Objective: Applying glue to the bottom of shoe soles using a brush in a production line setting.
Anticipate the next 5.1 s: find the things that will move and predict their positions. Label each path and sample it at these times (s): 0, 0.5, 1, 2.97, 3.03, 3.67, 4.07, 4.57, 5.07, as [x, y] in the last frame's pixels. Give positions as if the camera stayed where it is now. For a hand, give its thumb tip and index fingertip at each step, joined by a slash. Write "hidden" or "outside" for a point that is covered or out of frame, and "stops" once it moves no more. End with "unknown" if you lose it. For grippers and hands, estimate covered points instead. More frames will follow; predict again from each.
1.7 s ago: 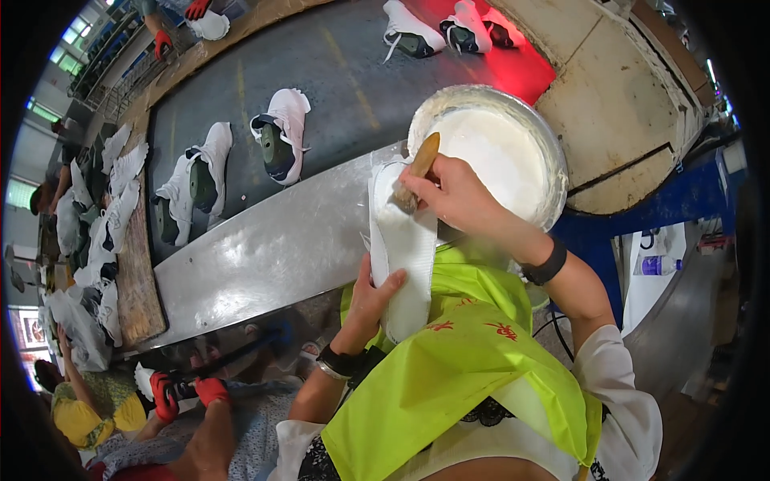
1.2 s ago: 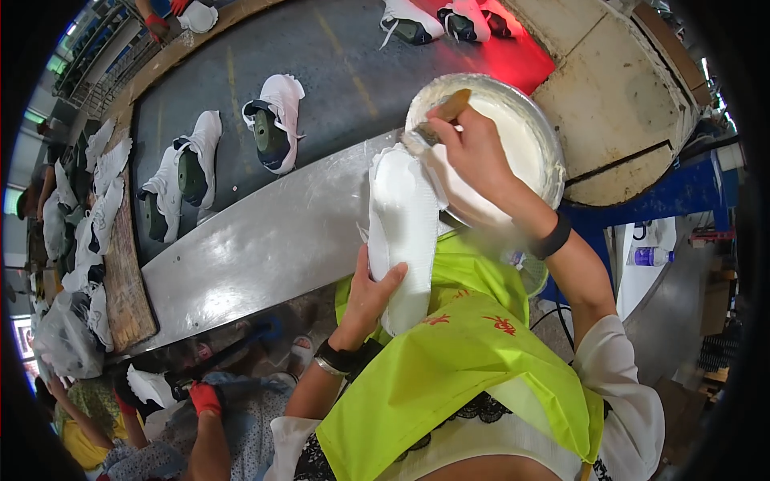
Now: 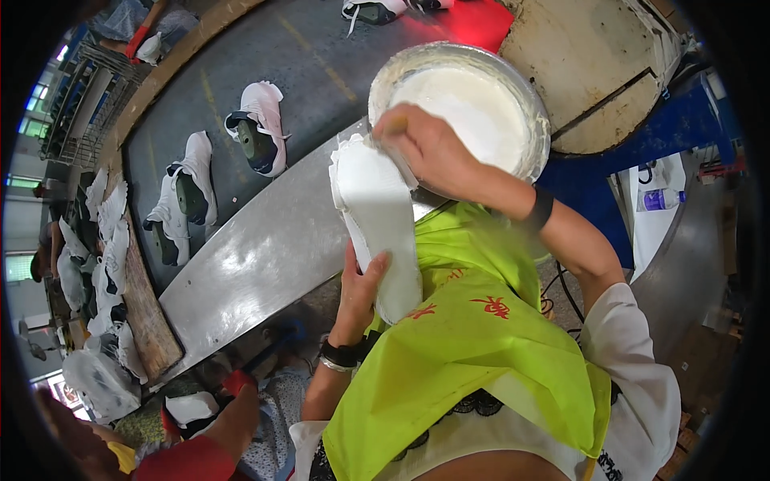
wooden-handled glue brush: [392, 142] [386, 119] [405, 159] [498, 122] [496, 118] [525, 138] [452, 94] [418, 75] [415, 62]
white and green sneaker: [378, 226] [364, 233] [359, 233] [332, 7] stops
white and green sneaker: [260, 127] [260, 127] [260, 127] [261, 125] [270, 120] [262, 130] [326, 214] [358, 200] [367, 197]
left hand: [385, 255]/[371, 232] [370, 263]/[366, 239] [367, 269]/[368, 246] [244, 121]/[228, 146] [257, 111]/[239, 136] [243, 142]/[257, 130] [218, 323]/[244, 297] [322, 223]/[351, 211] [339, 214]/[367, 206]
right hand: [389, 136]/[391, 134] [380, 118]/[389, 124] [402, 159]/[404, 166] [505, 118]/[496, 116] [502, 115]/[493, 113] [530, 136]/[522, 128] [449, 104]/[455, 106] [418, 73]/[412, 73] [403, 64]/[404, 75]

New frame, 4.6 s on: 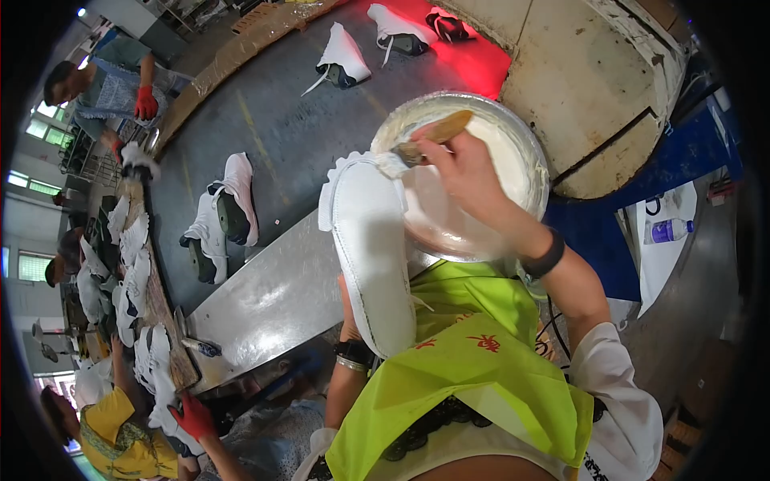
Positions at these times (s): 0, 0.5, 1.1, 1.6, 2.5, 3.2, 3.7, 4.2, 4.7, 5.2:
wooden-handled glue brush: [423, 141] [420, 129] [406, 195] [383, 177] [364, 142] [404, 183] [475, 175] [479, 160] [481, 181] [488, 196]
white and green sneaker: [371, 253] [379, 252] [378, 257] [389, 276] [371, 272] [323, 275] [288, 133] [313, 66] stops
white and green sneaker: [237, 200] [237, 200] [237, 200] [237, 200] [237, 200] [237, 200] [237, 200] [237, 200] [251, 175] [254, 199]
left hand: [337, 274]/[365, 262] [353, 266]/[380, 258] [342, 268]/[373, 256] [344, 271]/[382, 259] [338, 276]/[364, 264] [288, 284]/[318, 268] [259, 147]/[285, 134] [289, 98]/[281, 113] [270, 172]/[245, 189] [243, 203]/[257, 200]
right hand: [423, 141]/[418, 138] [408, 133]/[411, 140] [398, 190]/[404, 193] [375, 183]/[395, 184] [359, 151]/[371, 155] [396, 192]/[393, 190] [471, 176]/[468, 168] [487, 156]/[483, 155] [489, 173]/[482, 172] [494, 191]/[485, 186]

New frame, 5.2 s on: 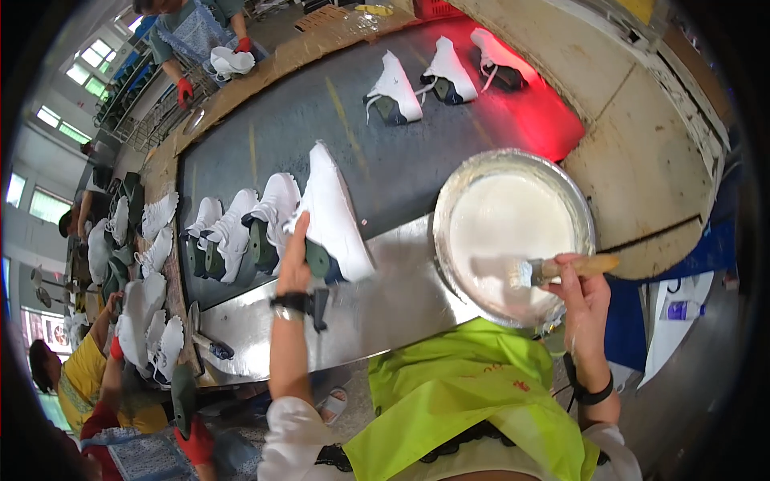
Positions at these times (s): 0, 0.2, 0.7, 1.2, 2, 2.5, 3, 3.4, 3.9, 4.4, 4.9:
wooden-handled glue brush: [562, 268] [555, 258] [511, 219] [467, 249] [491, 225] [473, 241] [455, 314] [491, 249] [459, 260] [487, 265] [418, 363]
white and green sneaker: [328, 216] [337, 268] [380, 291] [419, 301] [417, 302] [431, 308] [428, 321] [415, 319] [401, 318] [392, 325] [399, 341]
left hand: [308, 214]/[319, 213] [318, 286]/[341, 271] [366, 315]/[387, 310] [390, 296]/[427, 290] [378, 299]/[410, 289] [385, 311]/[419, 309] [383, 317]/[419, 316] [370, 315]/[404, 307] [357, 312]/[393, 305] [354, 323]/[387, 309] [345, 338]/[388, 323]
right hand: [569, 265]/[561, 258] [553, 255]/[546, 247] [507, 229]/[513, 229] [463, 254]/[457, 249] [489, 239]/[486, 235] [471, 251]/[470, 242] [457, 322]/[454, 311] [485, 257]/[486, 248] [463, 269]/[457, 257] [482, 270]/[478, 264] [453, 363]/[416, 363]

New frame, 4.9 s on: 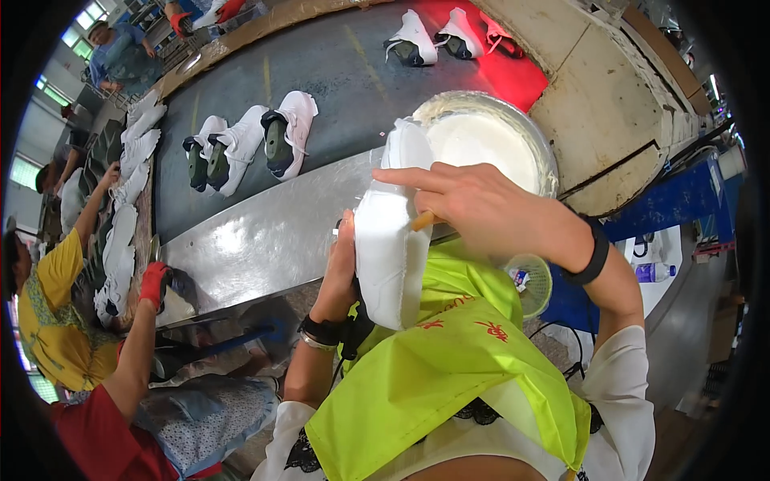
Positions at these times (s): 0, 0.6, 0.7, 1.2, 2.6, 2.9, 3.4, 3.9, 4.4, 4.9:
wooden-handled glue brush: [423, 220] [538, 155] [555, 144] [548, 131] [498, 155] [472, 161] [442, 118] [458, 131] [465, 159] [439, 174]
white and green sneaker: [395, 228] [369, 139] [365, 95] [380, 43] stops
white and green sneaker: [288, 135] [288, 135] [288, 135] [288, 135] [298, 169] [337, 225] [385, 221] [383, 220] [372, 214] [383, 226]
left hand: [346, 217]/[384, 213] [332, 124]/[366, 127] [337, 82]/[362, 87] [345, 74]/[323, 84] [288, 199]/[305, 189] [321, 254]/[344, 247] [350, 220]/[385, 223] [356, 224]/[384, 226] [348, 217]/[378, 216] [352, 224]/[378, 221]
right hand: [456, 220]/[423, 218] [528, 175]/[520, 166] [546, 155]/[541, 144] [544, 135]/[539, 129] [492, 153]/[491, 153] [467, 161]/[472, 165] [435, 124]/[428, 126] [450, 131]/[449, 136] [464, 152]/[456, 156] [438, 163]/[431, 159]

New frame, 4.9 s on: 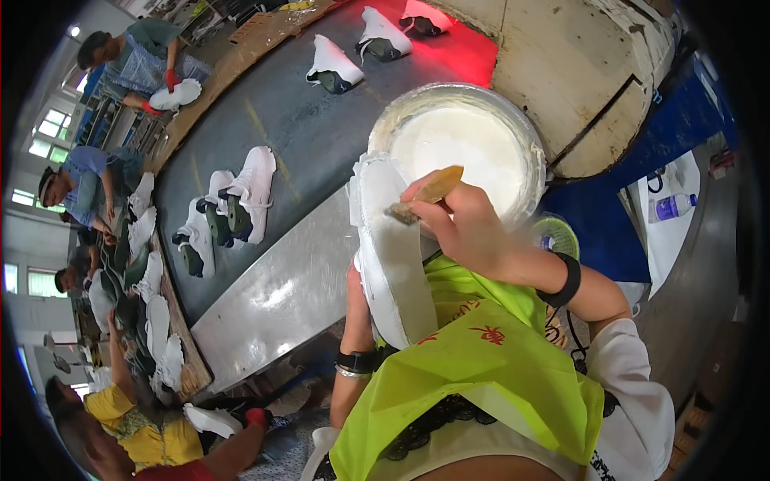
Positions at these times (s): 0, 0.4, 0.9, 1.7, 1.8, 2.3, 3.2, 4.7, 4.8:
wooden-handled glue brush: [421, 196] [385, 174] [406, 148] [400, 196] [403, 172] [447, 158] [466, 169] [424, 156] [390, 144]
white and green sneaker: [391, 250] [398, 263] [397, 262] [327, 204] [302, 158] [290, 90] [310, 65] stops
white and green sneaker: [250, 195] [250, 195] [250, 195] [250, 195] [250, 195] [250, 195] [259, 195] [337, 268] [336, 263]
left hand: [362, 256]/[386, 245] [360, 259]/[390, 250] [360, 262]/[385, 253] [307, 216]/[329, 204] [285, 175]/[310, 162] [287, 110]/[270, 130] [242, 186]/[234, 204] [231, 322]/[245, 307] [279, 296]/[304, 282]
right hand: [415, 188]/[410, 183] [383, 187]/[384, 177] [405, 166]/[402, 157] [395, 196]/[394, 195] [406, 174]/[406, 172] [447, 157]/[444, 157] [470, 164]/[463, 163] [421, 161]/[424, 162] [388, 144]/[385, 146]

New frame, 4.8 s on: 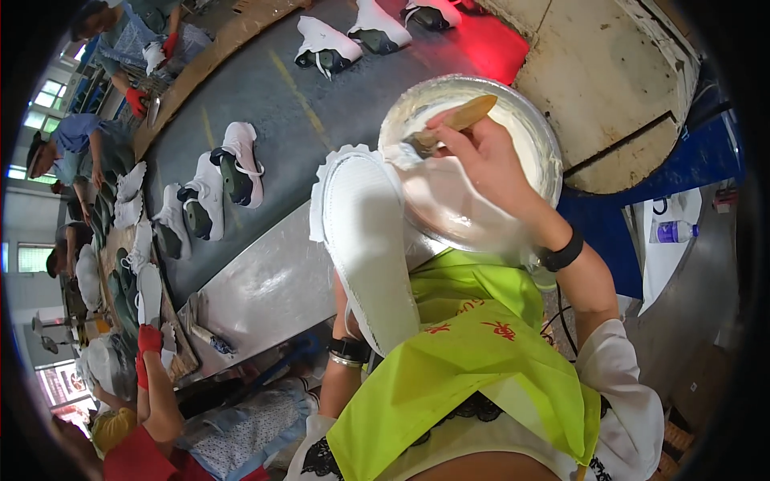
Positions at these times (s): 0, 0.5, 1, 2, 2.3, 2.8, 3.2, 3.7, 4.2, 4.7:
wooden-handled glue brush: [439, 130] [394, 119] [420, 131] [395, 161] [434, 206] [405, 191] [504, 158] [487, 138] [496, 172] [478, 176]
white and green sneaker: [365, 249] [380, 248] [380, 245] [398, 273] [378, 264] [346, 228] [312, 68] [307, 57] stops
white and green sneaker: [239, 164] [239, 164] [239, 164] [239, 164] [239, 164] [239, 164] [239, 164] [239, 164] [244, 156] [367, 271]
left hand: [294, 279]/[322, 265] [359, 257]/[390, 250] [355, 250]/[380, 245] [355, 265]/[385, 262] [353, 264]/[376, 261] [334, 231]/[351, 218] [291, 76]/[315, 73] [271, 135]/[226, 139] [245, 150]/[231, 164] [330, 281]/[361, 262]
right hand: [438, 130]/[431, 131] [390, 123]/[392, 130] [424, 140]/[422, 140] [392, 176]/[389, 165] [433, 216]/[427, 206] [402, 199]/[397, 194] [506, 155]/[502, 152] [487, 135]/[481, 134] [501, 168]/[491, 165] [478, 171]/[472, 167]

